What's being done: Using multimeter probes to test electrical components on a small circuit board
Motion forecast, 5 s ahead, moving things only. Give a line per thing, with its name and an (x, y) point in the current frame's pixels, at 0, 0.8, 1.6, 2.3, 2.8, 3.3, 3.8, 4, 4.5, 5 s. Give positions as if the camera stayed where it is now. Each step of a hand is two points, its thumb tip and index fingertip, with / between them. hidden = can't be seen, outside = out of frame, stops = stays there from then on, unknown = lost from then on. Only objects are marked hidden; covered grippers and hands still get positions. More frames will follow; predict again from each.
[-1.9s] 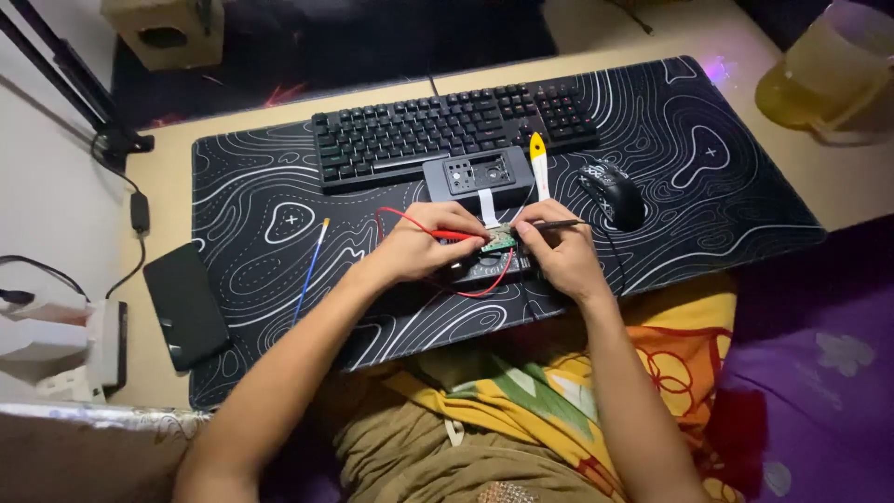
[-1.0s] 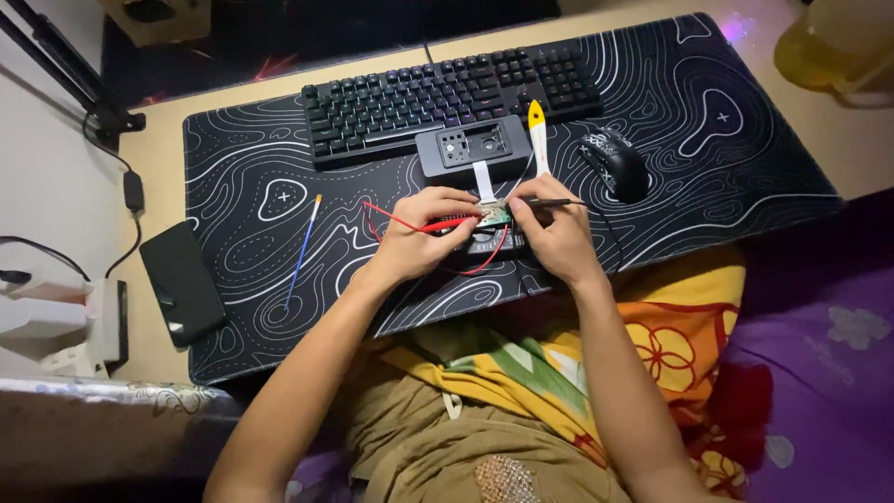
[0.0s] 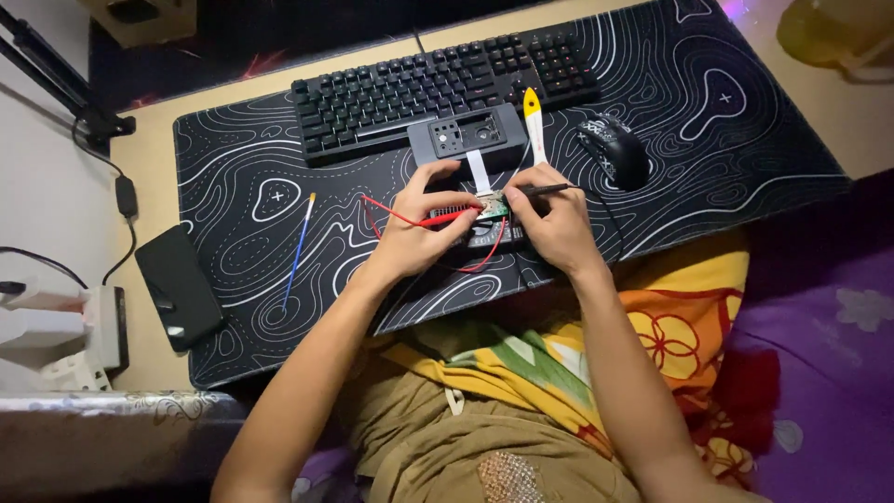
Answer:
right hand: (508, 187)/(505, 189) (502, 190)/(497, 189) (506, 192)/(504, 191) (530, 177)/(521, 159) (519, 196)/(523, 179) (506, 196)/(507, 194) (507, 197)/(506, 193) (506, 200)/(504, 195) (511, 195)/(509, 192) (512, 193)/(512, 188)

